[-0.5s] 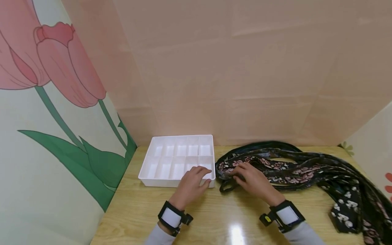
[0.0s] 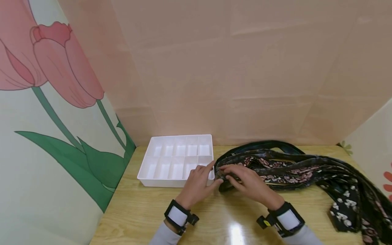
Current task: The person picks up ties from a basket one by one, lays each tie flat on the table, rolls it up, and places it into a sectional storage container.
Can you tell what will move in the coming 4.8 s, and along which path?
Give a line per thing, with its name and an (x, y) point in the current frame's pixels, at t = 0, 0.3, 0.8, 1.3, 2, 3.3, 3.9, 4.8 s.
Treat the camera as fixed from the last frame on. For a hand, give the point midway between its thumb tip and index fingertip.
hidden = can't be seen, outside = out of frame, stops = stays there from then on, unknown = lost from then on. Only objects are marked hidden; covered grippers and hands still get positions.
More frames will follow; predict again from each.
brown tie with blue-gray flowers: (291, 165) (291, 167) (290, 168) (279, 172) (283, 170) (271, 169) (266, 179) (255, 204)
left hand: (230, 170) (230, 173) (226, 176) (224, 175) (217, 174) (201, 172) (192, 173) (176, 181)
right hand: (234, 175) (234, 177) (265, 168) (298, 165) (319, 165) (324, 163) (311, 178) (294, 205)

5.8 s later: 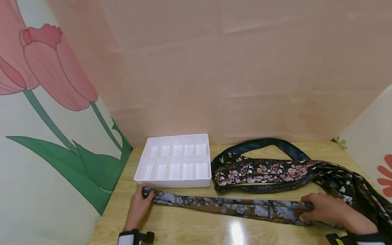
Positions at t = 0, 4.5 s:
left hand: (161, 188) (154, 195)

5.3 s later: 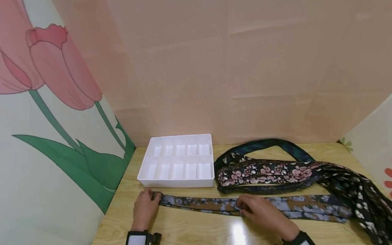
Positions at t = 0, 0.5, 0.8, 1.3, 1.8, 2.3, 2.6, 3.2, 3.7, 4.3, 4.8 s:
brown tie with blue-gray flowers: (234, 206) (273, 205) (273, 205) (267, 206) (269, 206) (268, 206) (267, 207) (265, 208) (265, 208) (264, 207) (262, 208)
left hand: (167, 193) (178, 192) (177, 192) (188, 193) (193, 198) (194, 200) (191, 202) (193, 208) (195, 206) (204, 208) (206, 208)
right hand: (248, 211) (247, 211) (246, 211) (228, 210) (224, 210) (215, 205) (218, 210) (204, 211) (198, 207) (204, 210) (209, 212)

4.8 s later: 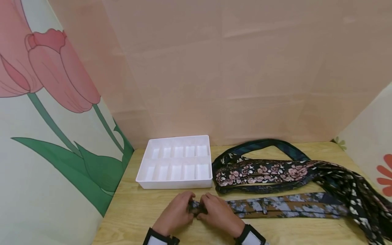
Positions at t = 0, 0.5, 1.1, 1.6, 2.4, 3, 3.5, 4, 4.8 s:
brown tie with blue-gray flowers: (260, 207) (260, 207) (259, 207) (259, 207) (254, 206) (252, 206) (250, 205) (245, 205) (218, 210)
left hand: (205, 209) (210, 210) (212, 211) (215, 213) (218, 213) (220, 213) (223, 214) stops
right hand: (208, 212) (211, 213) (213, 214) (217, 215) (218, 214) (220, 214) (222, 213) stops

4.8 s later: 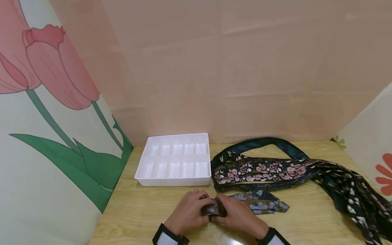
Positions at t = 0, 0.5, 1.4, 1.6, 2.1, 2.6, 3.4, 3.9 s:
left hand: (223, 210) (225, 211) (225, 209) (227, 211) (229, 212) (231, 212) (234, 213) (229, 202)
right hand: (222, 211) (224, 211) (227, 210) (227, 212) (229, 212) (229, 214) (231, 211) (233, 211)

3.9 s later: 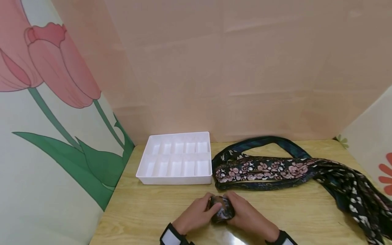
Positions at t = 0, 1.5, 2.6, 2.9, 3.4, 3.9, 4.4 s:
brown tie with blue-gray flowers: (222, 208) (215, 195) (201, 157) (204, 160) (206, 160) stops
left hand: (230, 201) (227, 194) (211, 159) (214, 161) (216, 162) (217, 163) (214, 161)
right hand: (234, 210) (231, 192) (239, 185) stops

